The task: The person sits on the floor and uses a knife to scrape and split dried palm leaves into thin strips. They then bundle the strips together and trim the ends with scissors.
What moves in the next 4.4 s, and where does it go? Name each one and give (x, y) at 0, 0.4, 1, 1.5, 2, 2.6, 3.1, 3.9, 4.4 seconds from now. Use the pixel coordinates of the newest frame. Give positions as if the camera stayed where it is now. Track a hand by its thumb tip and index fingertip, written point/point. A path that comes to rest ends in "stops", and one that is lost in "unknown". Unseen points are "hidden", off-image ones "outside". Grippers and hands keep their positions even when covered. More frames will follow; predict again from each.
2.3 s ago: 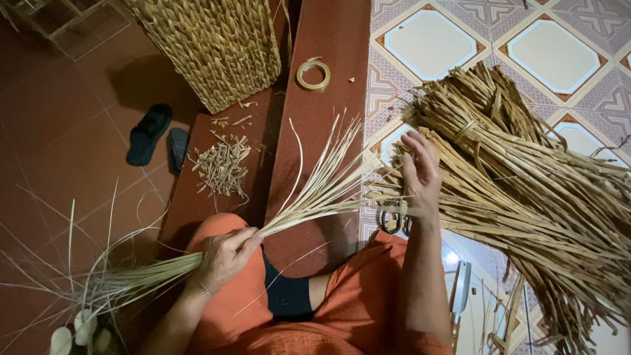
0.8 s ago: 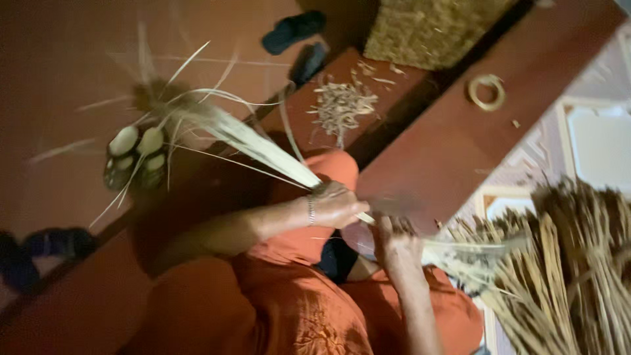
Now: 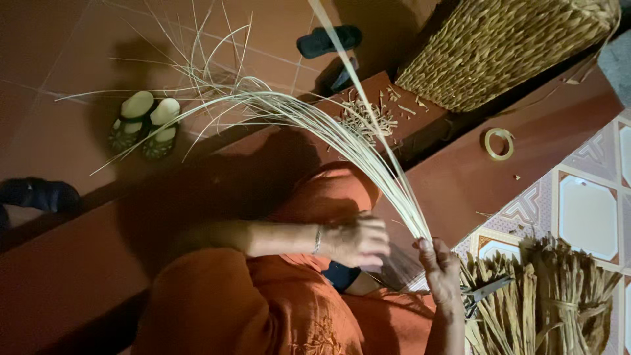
bundle of thin pale palm strips: (360, 156) (382, 150) (391, 142) (384, 139) (390, 143) (372, 164) (359, 161) (363, 96) (380, 172)
left hand: (376, 259)/(397, 246) (360, 190)/(364, 175) (339, 133)/(338, 140) (344, 123)/(345, 113) (319, 137)/(314, 149) (403, 200)/(403, 188) (395, 221)/(393, 222) (395, 263)/(396, 262) (368, 227)/(409, 180)
right hand: (423, 244)/(417, 251) (456, 241)/(444, 250) (465, 247)/(448, 258) (459, 242)/(444, 255) (457, 238)/(444, 247) (423, 240)/(418, 244) (424, 218)/(411, 234) (418, 148)/(419, 162) (430, 214)/(452, 215)

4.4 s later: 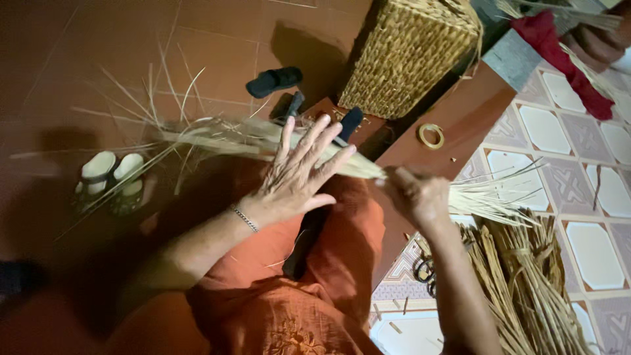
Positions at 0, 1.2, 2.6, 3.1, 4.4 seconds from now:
bundle of thin pale palm strips: (330, 158) (311, 231) (330, 258) stops
left hand: (331, 203)/(347, 149) (309, 246)/(305, 241) (326, 263)/(323, 263) (323, 251)/(321, 257) (325, 251)/(319, 254)
right hand: (375, 180)/(390, 177) (501, 280)/(524, 277) (407, 263)/(391, 257) (374, 263)/(374, 258) (382, 291)/(381, 297)

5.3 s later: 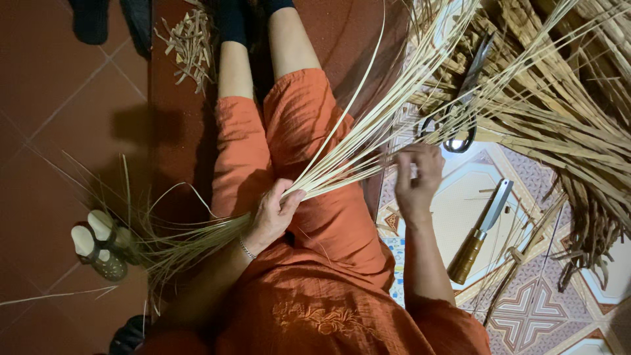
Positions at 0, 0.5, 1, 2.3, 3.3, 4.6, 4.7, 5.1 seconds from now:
bundle of thin pale palm strips: (304, 187) (302, 186) (290, 178) (295, 193) (294, 194) (297, 194) (295, 193) (280, 183)
left hand: (301, 192)/(294, 189) (299, 191)/(294, 191) (287, 183)/(281, 183) (298, 202)/(292, 195) (295, 196)/(288, 193) (299, 196)/(292, 190) (297, 195)/(290, 190) (279, 187)/(274, 183)
right hand: (401, 150)/(400, 157) (549, 167)/(535, 171) unknown

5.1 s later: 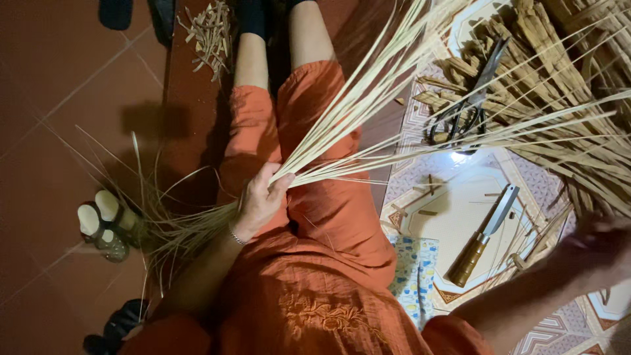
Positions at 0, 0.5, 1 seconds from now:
bundle of thin pale palm strips: (291, 172) (297, 183) (298, 182)
left hand: (290, 175)/(285, 171) (301, 189)/(291, 181) (298, 184)/(294, 181)
right hand: outside/(621, 223) (336, 177)/(346, 173) (373, 159)/(367, 166)

